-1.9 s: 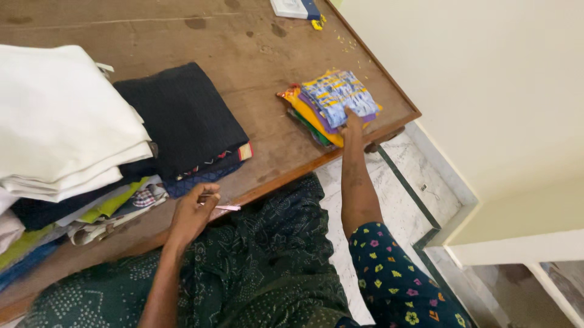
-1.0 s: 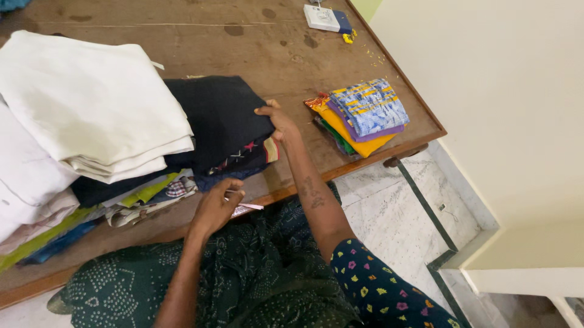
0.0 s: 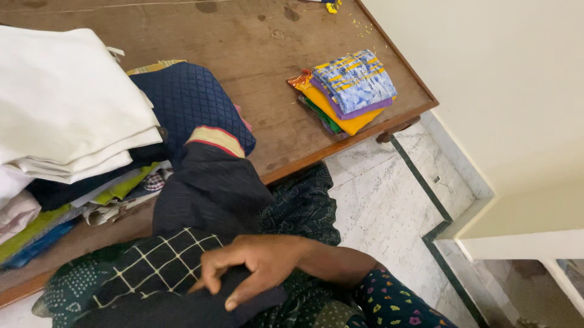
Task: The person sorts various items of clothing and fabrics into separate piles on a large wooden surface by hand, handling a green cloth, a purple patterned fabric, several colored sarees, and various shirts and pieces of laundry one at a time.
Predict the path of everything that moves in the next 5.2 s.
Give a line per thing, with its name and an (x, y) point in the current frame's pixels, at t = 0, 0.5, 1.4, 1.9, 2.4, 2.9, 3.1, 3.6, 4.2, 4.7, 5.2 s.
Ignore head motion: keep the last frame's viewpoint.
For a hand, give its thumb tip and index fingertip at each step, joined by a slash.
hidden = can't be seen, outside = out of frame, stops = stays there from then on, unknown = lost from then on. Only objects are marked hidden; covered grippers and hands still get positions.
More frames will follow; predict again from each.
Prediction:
black folded cloth with red and gold border: (201, 232) (210, 205) (289, 200) (335, 138) (362, 84) stops
navy diamond-patterned cloth: (193, 102) (193, 102) (193, 102) (193, 102) (193, 102) (193, 102) (193, 102) (193, 102) (183, 121) (190, 119) (211, 138)
left hand: (207, 194)/(220, 186) (202, 177)/(219, 170) (215, 186)/(232, 181) (203, 179)/(207, 176) (220, 184)/(221, 178) (224, 188)/(222, 181) (222, 188)/(219, 180) (218, 190)/(213, 177) (216, 196)/(208, 185) (203, 175)/(184, 161) (206, 158)/(208, 151)
right hand: (229, 307)/(223, 290) (268, 177)/(267, 166) (336, 183)/(315, 178) (365, 114)/(351, 108) (361, 100)/(367, 96) (383, 43)/(401, 30) (341, 88)/(352, 74) (225, 117)/(236, 116) (213, 106)/(210, 96) (227, 100)/(222, 86) (257, 129)/(250, 116)

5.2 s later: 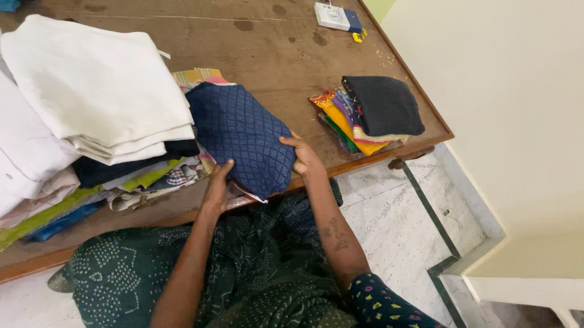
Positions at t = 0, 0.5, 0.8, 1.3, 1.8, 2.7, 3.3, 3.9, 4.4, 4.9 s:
navy diamond-patterned cloth: (242, 138) (271, 165) (278, 184) (332, 169) (391, 105) (396, 135) stops
small off-white folded cloth: hidden (214, 113) (214, 113) (214, 113) (214, 113) (214, 113) (219, 116) (258, 159) (256, 187) (261, 188)
left hand: (230, 161)/(232, 156) (250, 172)/(260, 169) (228, 176)/(250, 170) (297, 154)/(296, 139) (371, 87)/(367, 71) (238, 196)/(239, 182) (221, 191)/(223, 171) (248, 179)/(240, 132) (235, 176)/(244, 170) (235, 175)/(249, 167)
right hand: (280, 138)/(274, 126) (300, 151)/(288, 145) (314, 165)/(308, 144) (378, 149)/(368, 134) (381, 126)/(394, 121) (333, 88)/(348, 72) (216, 109)/(210, 90) (265, 187)/(263, 183) (253, 234)/(244, 216) (292, 191)/(274, 176)

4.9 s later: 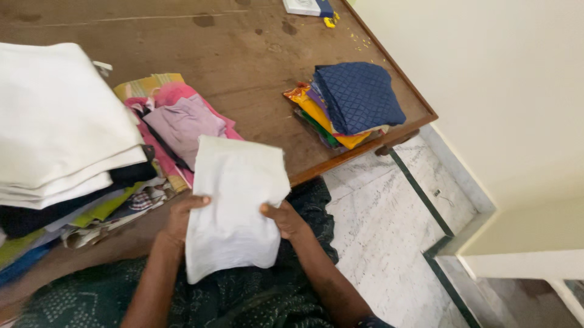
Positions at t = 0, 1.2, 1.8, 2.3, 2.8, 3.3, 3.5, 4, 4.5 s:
small off-white folded cloth: (235, 208) (353, 88) (353, 97) stops
small lilac cloth: (182, 126) (182, 126) (182, 126) (182, 126) (216, 127) (205, 184) (214, 182) (233, 188) (418, 137)
left hand: (205, 196)/(222, 182) (337, 126)/(351, 105) (235, 213)/(236, 190) (202, 214)/(201, 196) (197, 178)/(194, 165) (161, 183)/(198, 160) (172, 183)/(207, 162) (199, 180)/(208, 161) (191, 181)/(203, 174)
right hand: (270, 207)/(251, 190) (367, 76)/(378, 62) (282, 106)/(291, 89) (198, 152)/(204, 134) (233, 114)/(240, 120) (233, 202)/(228, 185) (240, 200)/(255, 151) (240, 180)/(226, 176) (434, 149)/(417, 131)

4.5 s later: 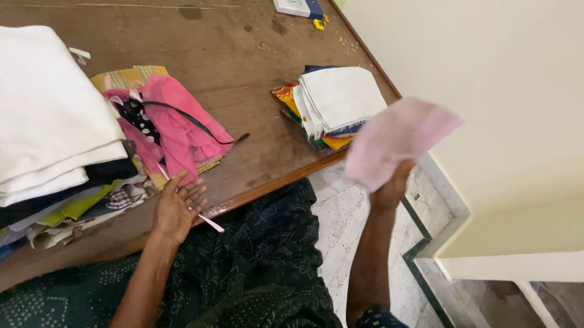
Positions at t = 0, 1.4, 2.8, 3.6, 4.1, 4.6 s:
small lilac cloth: (400, 141) (357, 126) stops
bright pink garment with straps: (172, 126) (181, 134) (352, 82) (343, 97) stops
yellow plaid towel: (128, 78) (128, 78) (128, 78) (128, 78) (194, 141) (187, 217)
left hand: (174, 178)/(186, 172) (203, 199)/(202, 189) (211, 220)/(207, 207) (201, 225)/(199, 210) (167, 176)/(186, 173) (165, 202)/(191, 175)
right hand: (414, 154)/(399, 136) (168, 114)/(146, 91) (326, 81)/(333, 73) (193, 144)/(212, 121) (219, 165)/(194, 138) (249, 216)/(255, 188)

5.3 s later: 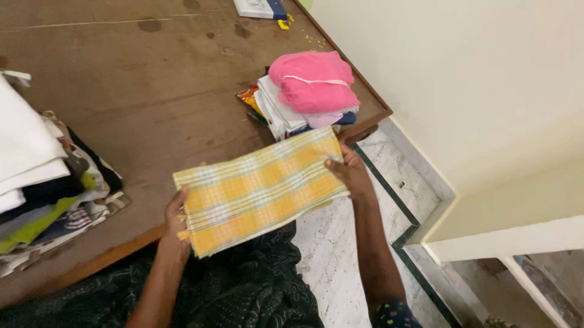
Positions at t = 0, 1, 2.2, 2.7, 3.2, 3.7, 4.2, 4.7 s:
yellow plaid towel: (262, 191) (306, 97) stops
folded white trousers: (26, 146) (26, 146) (26, 146) (26, 146) (26, 146) (26, 146) outside (67, 295)
left hand: (184, 181)/(204, 167) (175, 227)/(181, 218) (96, 291)/(108, 281) (134, 281)/(138, 271) (101, 313)/(96, 303) (105, 321)/(101, 309) (107, 316)/(105, 301) (54, 280)/(92, 237)
right hand: (325, 161)/(322, 144) (303, 89)/(308, 77) (202, 208)/(204, 189) (203, 207)/(205, 188) (90, 218)/(87, 190) outside outside outside

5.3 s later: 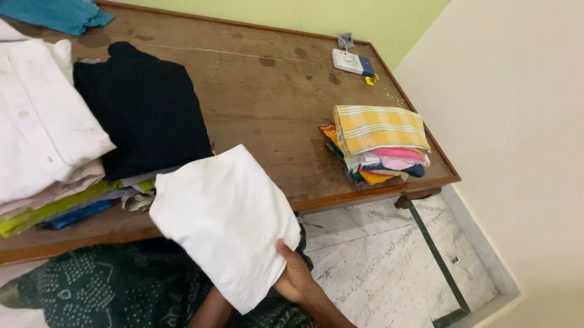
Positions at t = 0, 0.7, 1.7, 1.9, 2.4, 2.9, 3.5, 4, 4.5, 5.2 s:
folded white trousers: (228, 223) (292, 229) (397, 121) (390, 134) stops
white button-up shirt: (41, 114) (41, 114) (41, 114) (41, 114) (41, 114) (41, 114) outside (225, 188) (231, 84) (292, 209)
left hand: (230, 221)/(248, 199) (255, 241)/(246, 206) (289, 205)/(293, 204) (242, 185)/(250, 182) (216, 209)/(222, 191) (207, 196)/(207, 182) (212, 167)/(217, 156) (232, 198)/(247, 199) (218, 285)/(266, 287) (251, 137)/(258, 136)
right hand: (286, 239)/(264, 239) (326, 219)/(328, 203) (378, 124)/(385, 115) (338, 118)/(343, 104) (150, 133)/(150, 103) (64, 180)/(11, 145) outside (232, 38)/(214, 24) outside (359, 250)/(336, 243)

